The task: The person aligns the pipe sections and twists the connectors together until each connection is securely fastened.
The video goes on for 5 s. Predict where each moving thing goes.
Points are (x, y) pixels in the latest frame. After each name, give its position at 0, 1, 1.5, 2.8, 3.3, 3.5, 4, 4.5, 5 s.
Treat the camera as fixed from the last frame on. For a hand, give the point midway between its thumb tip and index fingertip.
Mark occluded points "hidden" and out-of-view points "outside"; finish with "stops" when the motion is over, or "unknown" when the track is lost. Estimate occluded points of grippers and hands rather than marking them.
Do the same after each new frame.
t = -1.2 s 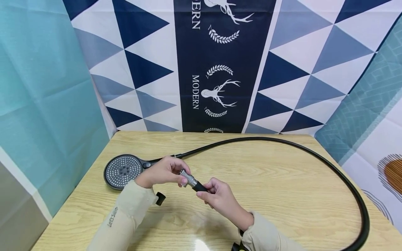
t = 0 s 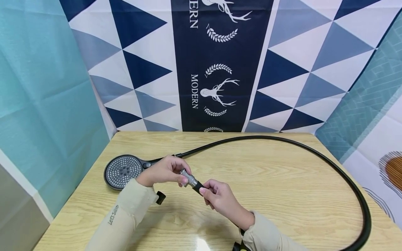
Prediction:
right hand: (206, 192) (202, 193) (200, 193) (199, 187) (199, 193) stops

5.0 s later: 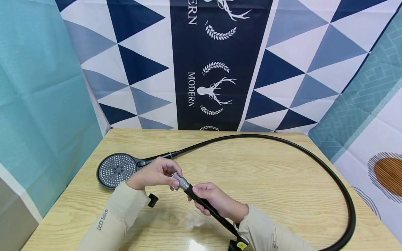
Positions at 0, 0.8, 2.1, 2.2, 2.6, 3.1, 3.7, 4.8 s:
silver metal valve fitting: (180, 181) (181, 178) (181, 178) (181, 178) (183, 178) (186, 178) (188, 177) (186, 173)
left hand: (187, 181) (187, 178) (189, 178) (189, 178) (191, 178) (193, 178) (196, 177) (193, 173)
right hand: (196, 196) (195, 189) (195, 188) (195, 187) (198, 187) (198, 184) (201, 189) (200, 183)

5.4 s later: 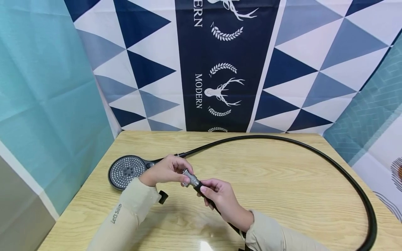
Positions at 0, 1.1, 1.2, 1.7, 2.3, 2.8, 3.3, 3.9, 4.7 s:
right hand: (205, 186) (209, 191) (210, 194) (211, 194) (210, 193) (211, 193) (210, 194) (210, 186) (211, 184)

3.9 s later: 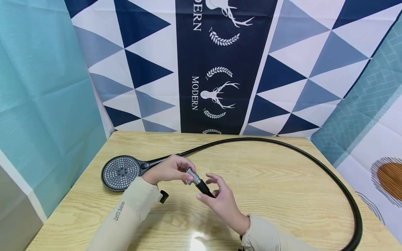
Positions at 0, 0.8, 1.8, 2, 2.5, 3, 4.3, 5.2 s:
silver metal valve fitting: (193, 176) (192, 171) (197, 175) (197, 175) (201, 175) stops
left hand: (200, 176) (199, 172) (204, 173) (205, 172) (208, 171) stops
right hand: (207, 185) (208, 183) (214, 187) (216, 187) (219, 186) (220, 181) stops

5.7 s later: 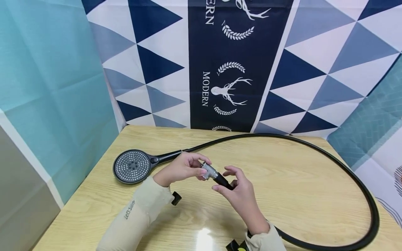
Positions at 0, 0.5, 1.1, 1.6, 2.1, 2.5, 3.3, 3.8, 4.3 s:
silver metal valve fitting: (209, 172) (213, 168) (211, 165) (209, 169) (207, 170) (207, 171) (204, 165) stops
left hand: (215, 168) (218, 164) (217, 163) (214, 167) (212, 168) (212, 169) (211, 163) stops

